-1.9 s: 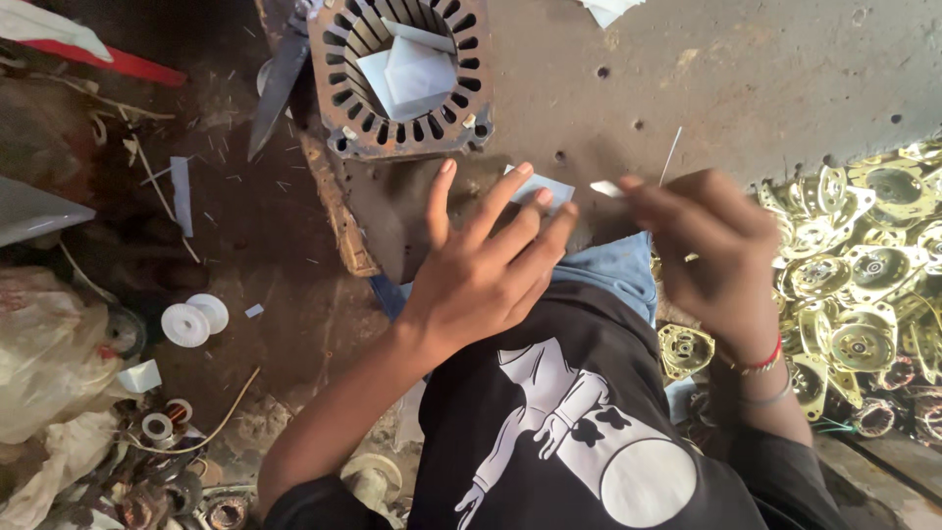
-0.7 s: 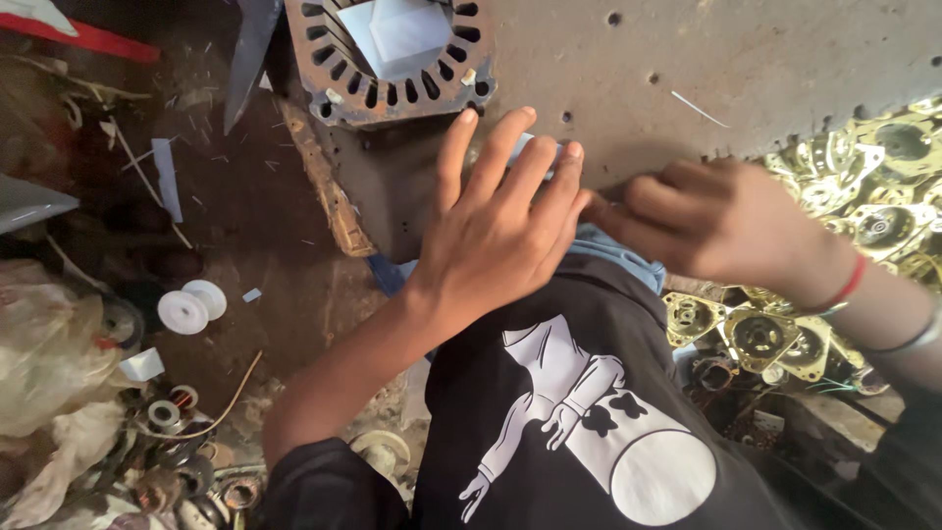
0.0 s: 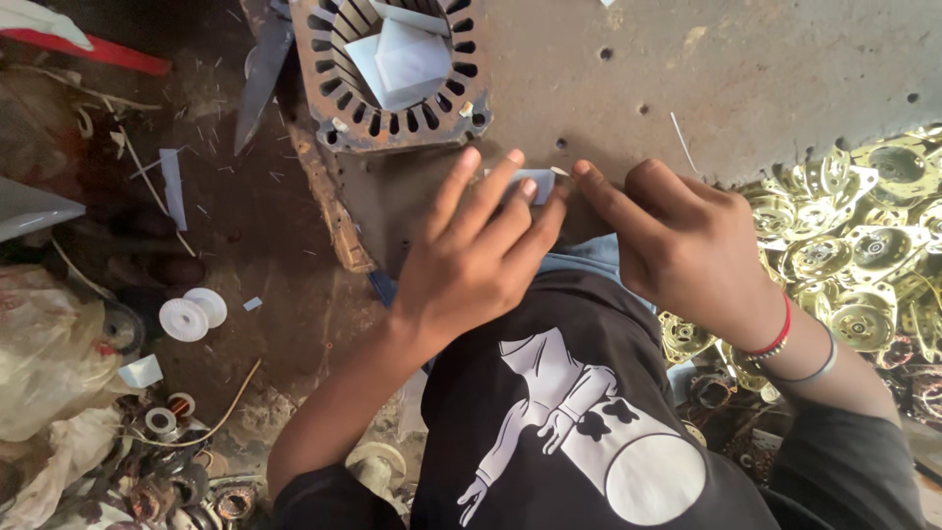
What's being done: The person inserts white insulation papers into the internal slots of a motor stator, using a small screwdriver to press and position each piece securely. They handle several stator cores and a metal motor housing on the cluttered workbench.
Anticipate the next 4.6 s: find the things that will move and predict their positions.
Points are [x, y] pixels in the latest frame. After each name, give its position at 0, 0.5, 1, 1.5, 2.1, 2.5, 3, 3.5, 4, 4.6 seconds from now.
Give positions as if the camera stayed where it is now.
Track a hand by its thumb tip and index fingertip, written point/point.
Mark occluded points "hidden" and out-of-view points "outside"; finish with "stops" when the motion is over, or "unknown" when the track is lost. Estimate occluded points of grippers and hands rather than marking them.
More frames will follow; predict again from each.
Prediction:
small red-handled screwdriver: [565, 174] [599, 196] [709, 135] [720, 139] [743, 142] [744, 148] [573, 191] [570, 207] [612, 221] [587, 177]
white insulation paper piece: [530, 185] [519, 177] [505, 229] [463, 154] [403, 47] stops
white insulation paper piece: hidden hidden hidden hidden hidden [546, 177] [532, 183] [540, 174] [529, 135] [534, 183]
left hand: [538, 221]/[553, 190] [528, 220]/[541, 177] [527, 250]/[539, 232] [408, 54]/[401, 6] [663, 54]/outside [541, 227]/[548, 176] [544, 232]/[550, 196] [543, 227]/[554, 177] [530, 202]/[532, 163] [543, 235]/[559, 196]
right hand: [639, 225]/[581, 169] [624, 213]/[574, 185] [702, 155]/[685, 121] [728, 161]/[707, 129] [751, 165]/[726, 131] [742, 171]/[723, 132] [652, 224]/[581, 183] [648, 232]/[581, 205] [680, 244]/[627, 219] [660, 221]/[601, 177]

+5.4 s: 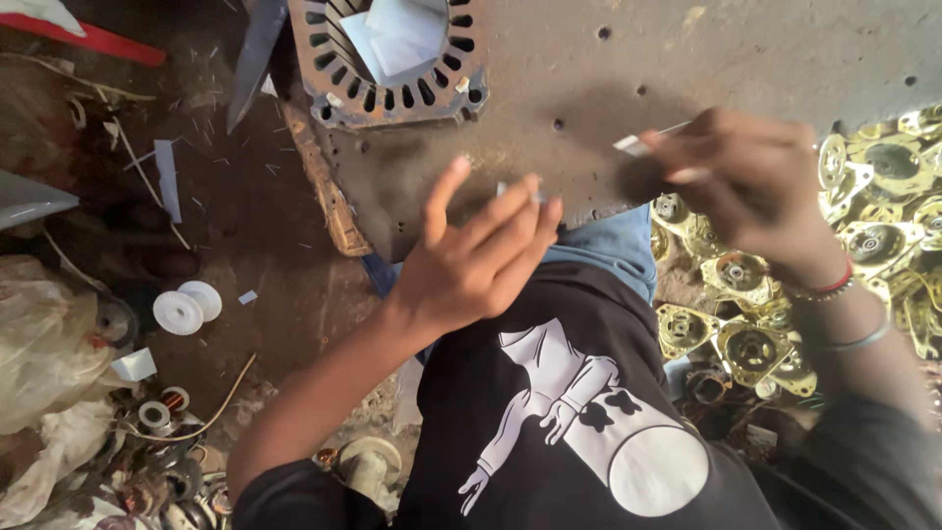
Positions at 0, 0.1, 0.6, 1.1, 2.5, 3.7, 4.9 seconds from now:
small red-handled screwdriver: [640, 146] [697, 134] [720, 135] [738, 137] [587, 161] [589, 173] [583, 166]
white insulation paper piece: [520, 194] [518, 217] [409, 19] stops
white insulation paper piece: hidden hidden hidden outside [546, 173] stops
left hand: [552, 234]/[554, 206] [539, 222]/[544, 209] [581, 66]/[591, 9] outside [540, 202]/[575, 169] [538, 197]/[563, 173] [538, 197]/[557, 177]
right hand: [687, 169]/[648, 150] [701, 145]/[688, 122] [731, 160]/[718, 130] [746, 166]/[726, 136] [662, 209]/[601, 155] [659, 220]/[600, 165] [654, 215]/[595, 160]

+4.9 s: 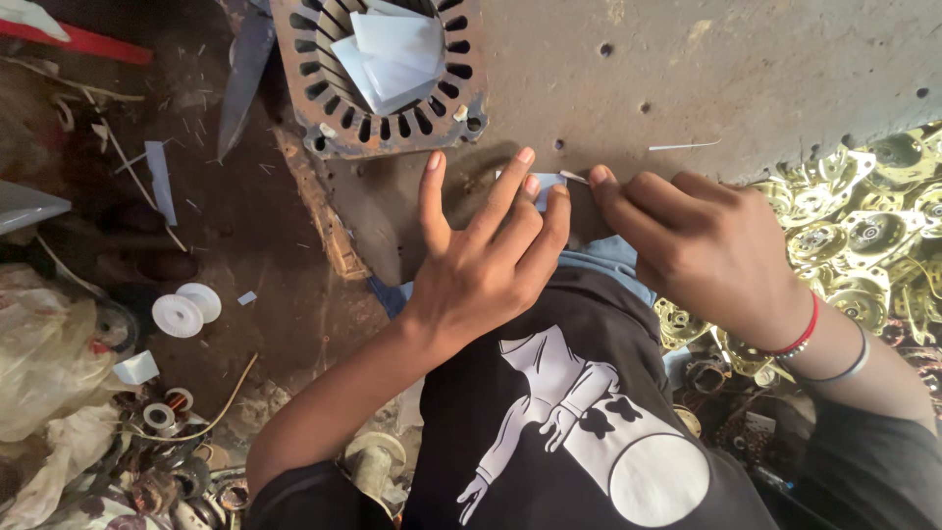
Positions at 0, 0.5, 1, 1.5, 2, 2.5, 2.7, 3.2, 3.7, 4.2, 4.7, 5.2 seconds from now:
small red-handled screwdriver: [580, 180] [589, 202] [586, 191] [647, 139] [670, 155] [692, 183] [727, 176] [697, 157] [684, 174] [717, 162] [697, 185] [645, 178]
white insulation paper piece: [542, 190] [535, 191] [538, 196] [529, 220] [578, 233] [617, 199] [621, 205] [603, 204] [601, 207] [601, 196] [598, 200] [537, 185]
left hand: [534, 213]/[553, 193] [552, 246]/[565, 193] [545, 235]/[557, 214] [547, 243]/[559, 245] [580, 216]/[563, 129] [605, 206]/[612, 189] [610, 195]/[610, 179] [585, 191]/[592, 181] [587, 189]/[593, 177] [584, 181]/[589, 171] [587, 193]/[585, 181] [561, 226]/[559, 195]
right hand: [654, 227]/[592, 174] [674, 227]/[601, 194] [671, 227]/[599, 185] [683, 168]/[667, 149] [617, 185]/[595, 168] [624, 205]/[636, 205] [648, 188]/[650, 175] [635, 189]/[632, 186] [620, 177]/[632, 181] [645, 181]/[636, 176] [618, 190]/[635, 179] [670, 253]/[651, 204]

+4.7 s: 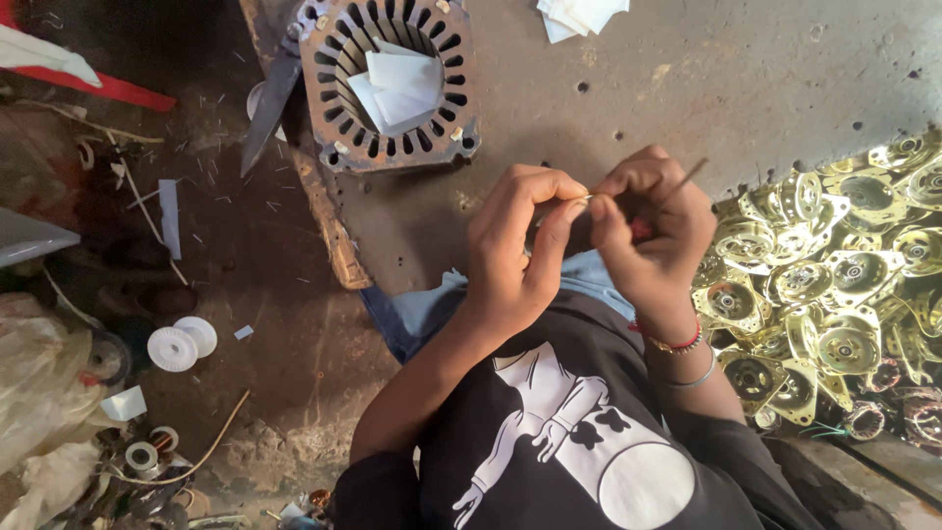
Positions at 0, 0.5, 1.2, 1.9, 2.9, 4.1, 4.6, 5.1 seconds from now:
small red-handled screwdriver: [670, 194] [624, 191] [569, 187] [603, 165] [563, 194] [749, 145] [741, 140] [728, 150]
white insulation paper piece: [583, 208] [530, 199] [530, 189] [541, 249] [532, 206] [397, 74] stops
left hand: [572, 199]/[570, 188] [552, 234]/[550, 206] [544, 241]/[553, 193] [516, 241]/[534, 218] [524, 232]/[546, 212] [400, 115]/[411, 87] [622, 113]/[617, 25] [544, 203]/[573, 174]
right hand: [601, 201]/[616, 191] [649, 253]/[630, 210] [641, 225]/[578, 179] [638, 191]/[618, 170] [623, 237]/[574, 194] [749, 162]/[748, 120] [744, 163]/[739, 122] [729, 171]/[723, 133]

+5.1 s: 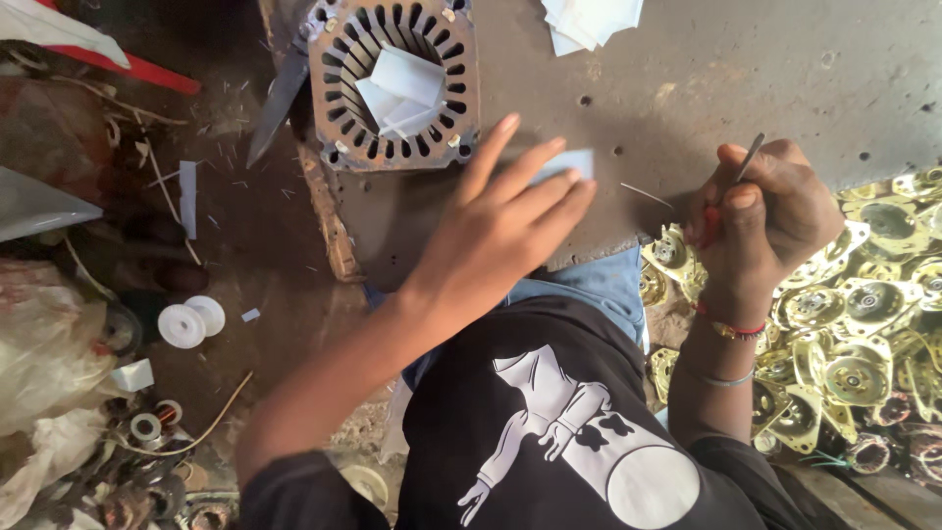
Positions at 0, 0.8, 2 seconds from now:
small red-handled screwdriver: [743, 166] [555, 205] [588, 218]
white insulation paper piece: [565, 166] [514, 189] [533, 209]
left hand: [551, 209]/[582, 181] [522, 239]/[532, 205] [534, 250]/[551, 220]
right hand: [743, 188]/[739, 149] [622, 248]/[563, 198] [642, 256]/[607, 217]

